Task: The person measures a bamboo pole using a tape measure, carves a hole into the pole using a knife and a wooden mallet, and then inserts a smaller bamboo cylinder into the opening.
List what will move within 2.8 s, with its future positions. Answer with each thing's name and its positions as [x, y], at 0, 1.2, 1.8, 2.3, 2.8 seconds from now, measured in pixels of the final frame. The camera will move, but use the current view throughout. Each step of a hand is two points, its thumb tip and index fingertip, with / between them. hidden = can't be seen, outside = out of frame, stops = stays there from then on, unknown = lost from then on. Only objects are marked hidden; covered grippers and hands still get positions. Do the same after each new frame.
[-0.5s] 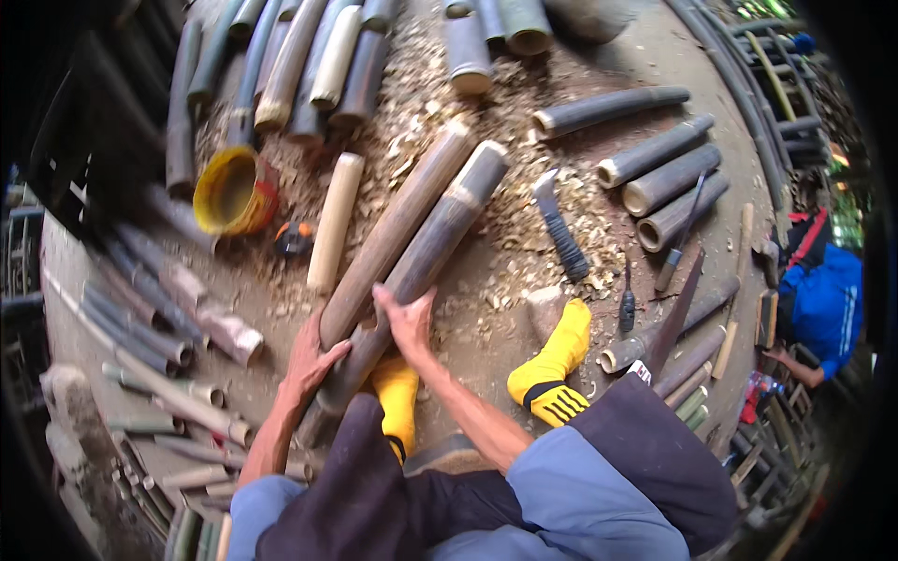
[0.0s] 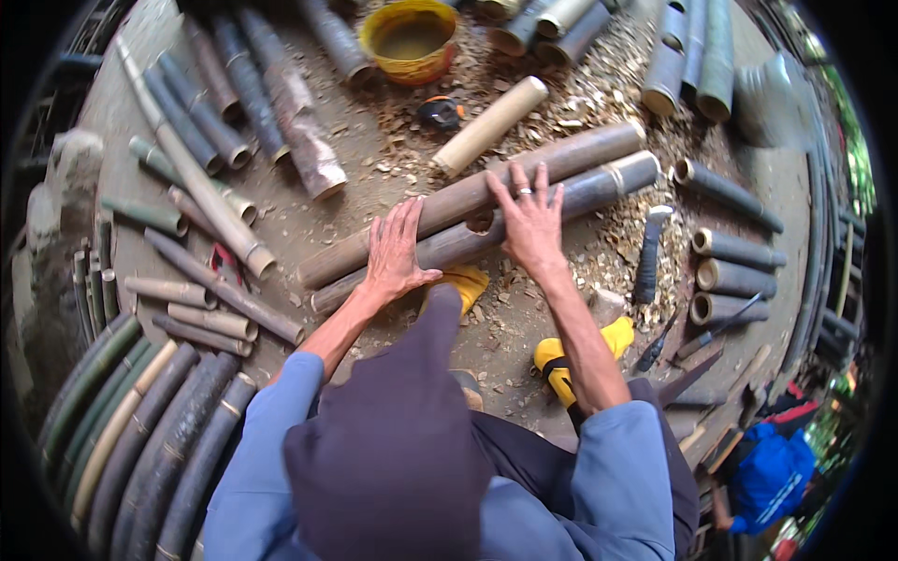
long brown bamboo pole: [470, 198] [509, 183] [506, 177] [496, 183] [477, 199]
dark bamboo pole with a carved hole: [488, 230] [519, 224] [517, 215] [510, 224] [494, 232]
knife with black wrapped handle: [650, 255] [650, 255] [650, 255] [660, 240] hidden
left hand: [433, 278]/[416, 200] [412, 285]/[373, 227] [435, 275]/[425, 194] [453, 271]/[442, 189] [470, 268]/[454, 189]
right hand: [514, 230]/[496, 175] [509, 218]/[494, 177] [631, 230]/[642, 225] [652, 256]/[662, 252] [498, 272]/[497, 241]

